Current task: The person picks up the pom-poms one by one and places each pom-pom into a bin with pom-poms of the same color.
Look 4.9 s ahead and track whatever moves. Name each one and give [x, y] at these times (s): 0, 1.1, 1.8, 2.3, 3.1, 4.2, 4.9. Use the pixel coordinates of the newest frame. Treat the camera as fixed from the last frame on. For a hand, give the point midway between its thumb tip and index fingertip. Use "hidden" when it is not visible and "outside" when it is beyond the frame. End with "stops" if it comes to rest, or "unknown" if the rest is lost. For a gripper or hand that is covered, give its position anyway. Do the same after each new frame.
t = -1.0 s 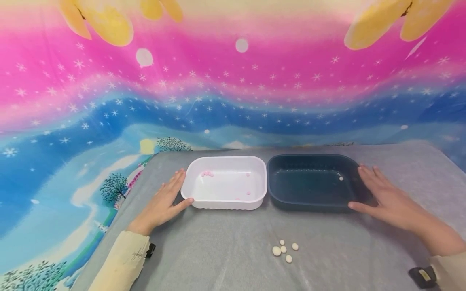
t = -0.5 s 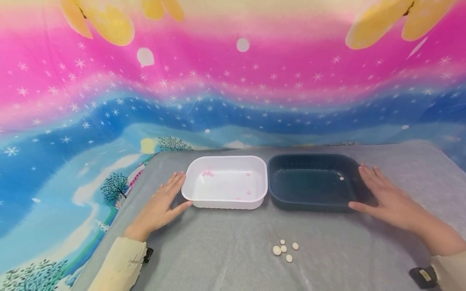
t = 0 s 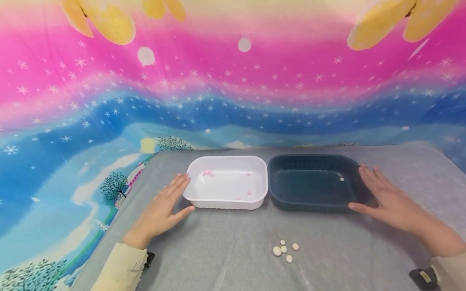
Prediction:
left hand: [194, 194] [216, 206] [226, 212] [235, 219] [247, 230] [271, 248] [280, 255]

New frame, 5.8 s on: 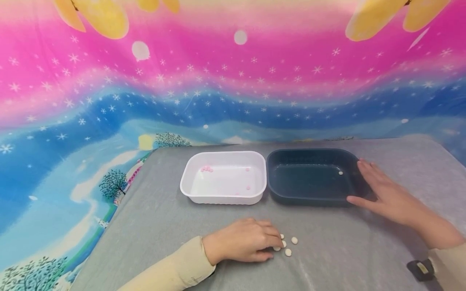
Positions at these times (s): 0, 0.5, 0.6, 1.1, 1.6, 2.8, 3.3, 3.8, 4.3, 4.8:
large white pom-pom: [277, 247] [275, 250] [274, 251] [273, 252] [272, 252] [268, 244] [268, 239] [268, 226] [274, 222] [281, 216]
left hand: [281, 253] [278, 254] [278, 254] [279, 255] [278, 256] [274, 247] [274, 242] [273, 229] [279, 226] [286, 219]

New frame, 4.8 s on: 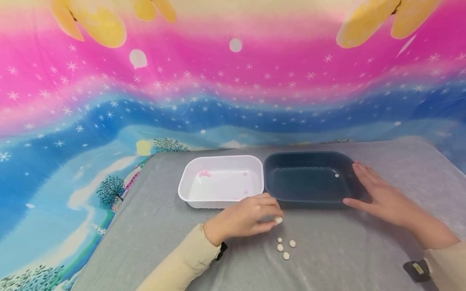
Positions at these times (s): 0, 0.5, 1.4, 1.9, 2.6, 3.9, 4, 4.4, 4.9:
large white pom-pom: [278, 219] [280, 210] [279, 192] [278, 183] [276, 178] stops
left hand: [283, 222] [285, 212] [284, 194] [284, 185] [281, 178] [271, 180] [271, 182] [276, 189] [276, 198]

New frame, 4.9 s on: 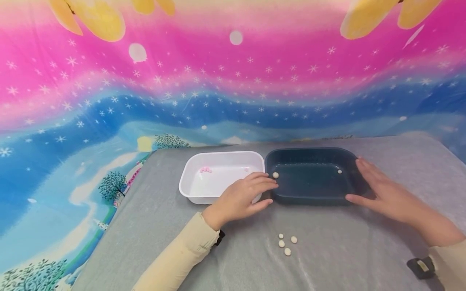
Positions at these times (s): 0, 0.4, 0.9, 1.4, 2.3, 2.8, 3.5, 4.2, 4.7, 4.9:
left hand: [278, 195] [279, 202] [280, 209] [284, 222] [287, 234] [286, 238] [283, 241] stops

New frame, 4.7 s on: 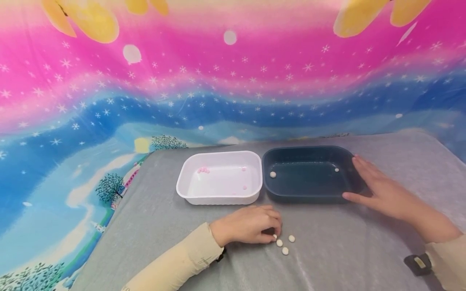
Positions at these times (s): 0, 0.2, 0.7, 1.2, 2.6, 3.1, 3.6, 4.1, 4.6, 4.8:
small white pom-pom: [275, 236] [274, 236] [272, 234] [270, 227] [272, 207] [272, 197] [274, 186] [273, 178] [274, 176] [276, 183]
left hand: [278, 240] [277, 240] [276, 238] [273, 230] [277, 209] [276, 200] [278, 188] [277, 180] [278, 178] [278, 176]

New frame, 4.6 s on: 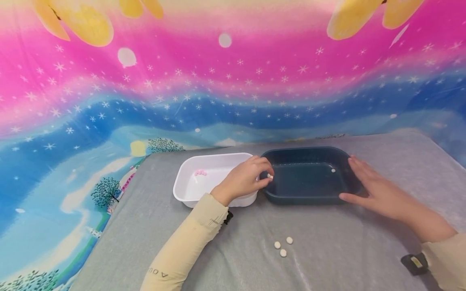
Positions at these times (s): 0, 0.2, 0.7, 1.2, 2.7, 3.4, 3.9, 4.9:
left hand: [274, 179] [275, 177] [272, 178] [270, 182] [269, 197] [273, 209] [276, 217] [282, 237]

